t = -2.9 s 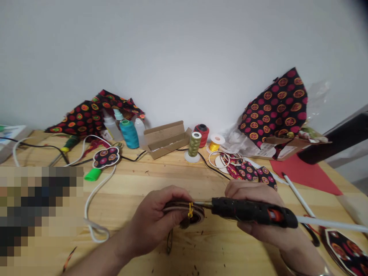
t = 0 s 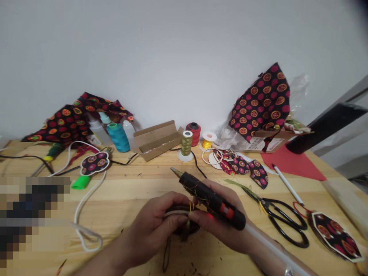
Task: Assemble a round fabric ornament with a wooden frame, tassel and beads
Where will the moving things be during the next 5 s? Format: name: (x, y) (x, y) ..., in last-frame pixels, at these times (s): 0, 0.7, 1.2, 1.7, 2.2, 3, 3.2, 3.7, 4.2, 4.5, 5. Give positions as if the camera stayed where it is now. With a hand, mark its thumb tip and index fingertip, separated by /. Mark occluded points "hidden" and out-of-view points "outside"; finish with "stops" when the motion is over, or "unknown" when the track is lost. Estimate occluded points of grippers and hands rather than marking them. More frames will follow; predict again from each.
black hot glue gun: (210, 199) (208, 202) (231, 188) (231, 198) (231, 199) (231, 201) (232, 201) (229, 206) (231, 206) stops
round fabric ornament with yellow cord: (182, 219) (180, 220) (176, 215) (173, 212) (175, 214) (175, 215) (174, 214) (171, 210) stops
left hand: (186, 215)/(192, 211) (187, 216)/(191, 212) (181, 207)/(181, 204) (181, 204)/(178, 201) (180, 209)/(180, 205) (180, 208)/(181, 204) (180, 207)/(181, 204) (175, 200)/(176, 197) (174, 199)/(175, 196) (173, 199)/(174, 195) (176, 205)/(177, 199)
right hand: (191, 216)/(196, 204) (190, 218)/(197, 209) (217, 203)/(215, 197) (222, 216)/(223, 211) (219, 218)/(226, 212) (220, 219)/(228, 216) (219, 217)/(228, 216) (214, 221)/(223, 214) (216, 222)/(222, 215) (218, 217)/(223, 213) (217, 218)/(224, 212)

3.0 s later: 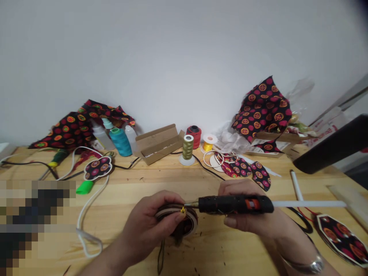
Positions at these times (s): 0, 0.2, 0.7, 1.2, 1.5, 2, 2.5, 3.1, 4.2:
black hot glue gun: (233, 205) (234, 204) (232, 209) (233, 209) (234, 205) (233, 206) (233, 207) (234, 199) (216, 197)
round fabric ornament with yellow cord: (177, 219) (176, 218) (173, 214) (173, 213) (173, 212) (174, 214) (175, 216) (175, 218) (163, 212)
left hand: (182, 212)/(184, 207) (182, 211)/(183, 208) (177, 204)/(178, 200) (176, 203)/(177, 200) (175, 203)/(176, 198) (178, 208)/(180, 203) (180, 209)/(182, 206) (180, 210)/(182, 206) (167, 200)/(170, 198)
right hand: (222, 223)/(231, 220) (222, 221)/(231, 220) (217, 225)/(225, 218) (219, 226)/(224, 218) (220, 221)/(226, 217) (220, 222)/(226, 216) (220, 225)/(225, 220) (224, 215)/(227, 214) (205, 211)/(211, 212)

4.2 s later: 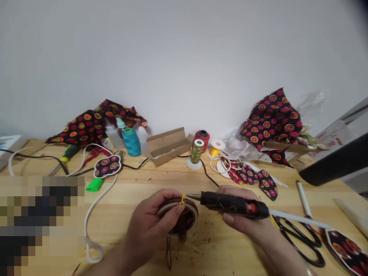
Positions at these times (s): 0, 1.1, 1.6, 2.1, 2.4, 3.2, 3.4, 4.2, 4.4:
round fabric ornament with yellow cord: (178, 215) (181, 217) (181, 218) (182, 219) (182, 220) stops
left hand: (182, 203)/(184, 201) (184, 208)/(185, 203) (185, 208)/(184, 204) (186, 208)/(185, 204) (186, 211)/(186, 204) (185, 211)/(187, 207) (186, 212)/(188, 207) stops
right hand: (223, 217)/(226, 218) (220, 217)/(224, 217) (218, 221)/(222, 220) (219, 221)/(223, 219) (225, 221)/(228, 218) (230, 221)/(230, 219) (229, 220)/(231, 219) (227, 224)/(232, 222) (226, 224)/(233, 222)

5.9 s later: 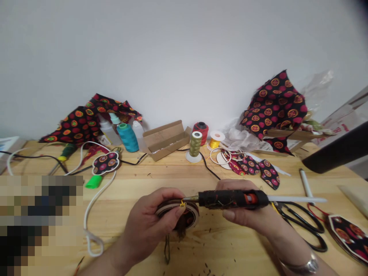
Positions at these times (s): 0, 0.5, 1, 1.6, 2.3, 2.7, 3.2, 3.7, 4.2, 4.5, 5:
left hand: (182, 205)/(185, 201) (181, 206)/(185, 202) (181, 206)/(185, 203) (183, 207)/(184, 202) (182, 206)/(176, 189) (180, 206)/(179, 195) (178, 209)/(183, 202) (177, 207)/(185, 206) stops

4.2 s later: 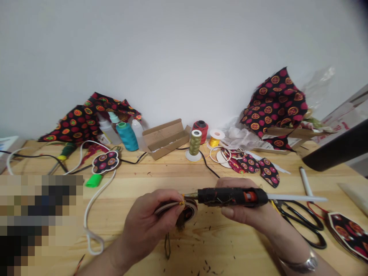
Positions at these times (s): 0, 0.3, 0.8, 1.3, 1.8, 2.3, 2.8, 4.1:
left hand: (176, 205)/(184, 202) (177, 206)/(184, 203) (178, 207)/(185, 203) (177, 205)/(185, 201) (175, 207)/(183, 204) (177, 207)/(181, 202) (181, 204)/(173, 189) (182, 204)/(173, 189)

